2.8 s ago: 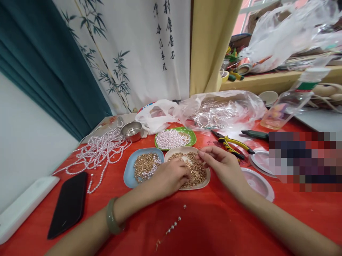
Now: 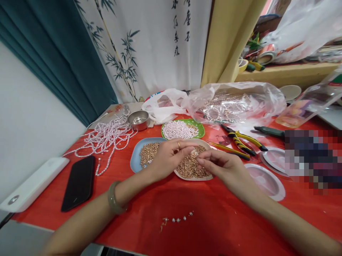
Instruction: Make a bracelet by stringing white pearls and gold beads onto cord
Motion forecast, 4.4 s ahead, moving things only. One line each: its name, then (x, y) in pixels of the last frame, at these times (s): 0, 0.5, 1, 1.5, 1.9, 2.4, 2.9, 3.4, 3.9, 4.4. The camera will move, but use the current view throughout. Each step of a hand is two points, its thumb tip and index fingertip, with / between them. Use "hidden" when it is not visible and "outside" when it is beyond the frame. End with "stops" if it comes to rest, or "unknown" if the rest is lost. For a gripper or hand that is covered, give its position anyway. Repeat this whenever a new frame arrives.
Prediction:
clear cord strung with pearls and gold beads: (178, 220) (177, 217) (179, 208) (179, 216) (180, 218) (180, 218) (178, 220) (176, 219) stops
left hand: (193, 148)/(201, 149) (191, 171)/(192, 174) (193, 171)/(192, 174) (192, 149)/(193, 149) (194, 152)/(193, 149) (196, 156)/(195, 153) (195, 154)/(196, 152) (181, 152)/(186, 155) (160, 159)/(162, 159) (186, 149)/(190, 146)
right hand: (198, 160)/(197, 164) (201, 154)/(202, 157) (214, 146)/(211, 147) (201, 156)/(199, 157) (202, 161)/(200, 165) (202, 161)/(201, 166) (199, 158)/(199, 161) (203, 155)/(201, 155) (201, 154)/(200, 156) (199, 156)/(198, 158)

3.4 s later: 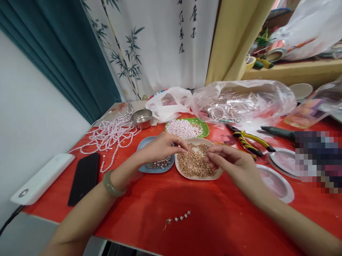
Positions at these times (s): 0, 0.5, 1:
left hand: (186, 151)/(191, 154) (164, 157)/(166, 157) (191, 148)/(194, 145)

